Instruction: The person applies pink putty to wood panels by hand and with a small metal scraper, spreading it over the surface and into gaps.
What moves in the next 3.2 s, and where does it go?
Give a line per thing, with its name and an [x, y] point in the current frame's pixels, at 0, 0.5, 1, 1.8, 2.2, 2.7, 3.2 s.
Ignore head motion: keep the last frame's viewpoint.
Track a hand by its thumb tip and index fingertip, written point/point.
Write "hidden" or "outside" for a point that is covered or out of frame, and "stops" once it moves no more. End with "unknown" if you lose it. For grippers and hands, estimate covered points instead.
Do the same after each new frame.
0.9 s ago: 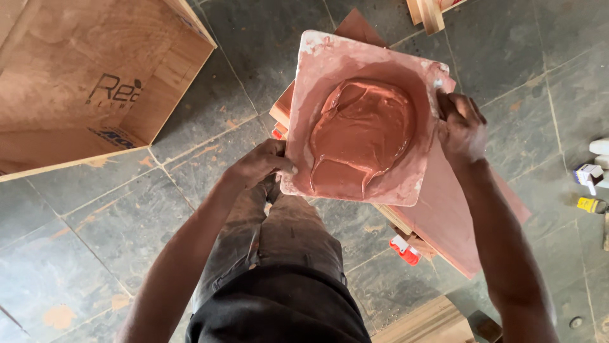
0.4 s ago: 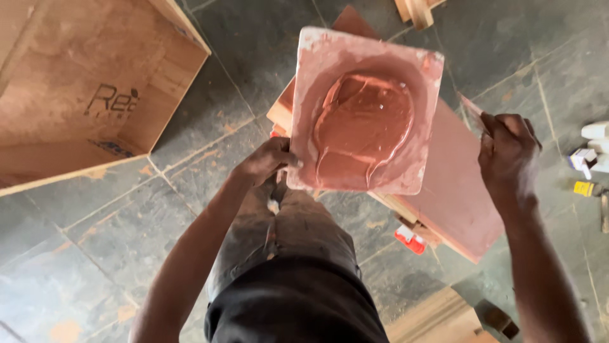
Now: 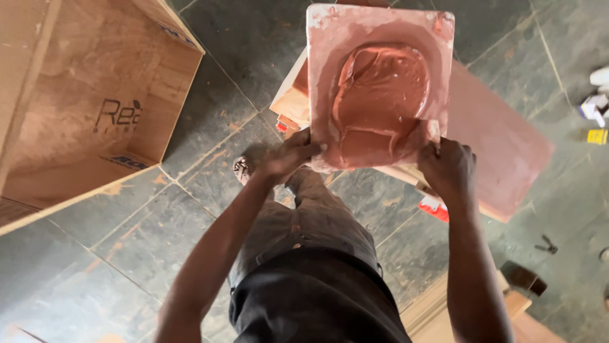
small metal scraper: [434, 133] [394, 120] [372, 171] [362, 171] [400, 143] [367, 144] [391, 146]
left hand: [323, 148]/[322, 146] [320, 129]/[341, 142] [323, 156]/[333, 143] [318, 150]/[325, 135] [311, 158]/[310, 156] [311, 162]/[303, 156] [320, 169]/[316, 167]
right hand: [426, 145]/[427, 158] [381, 131]/[378, 139] [396, 173]/[378, 165] [393, 183]/[379, 168] [402, 157]/[402, 145] [381, 159]/[368, 144] [381, 167]/[384, 154]

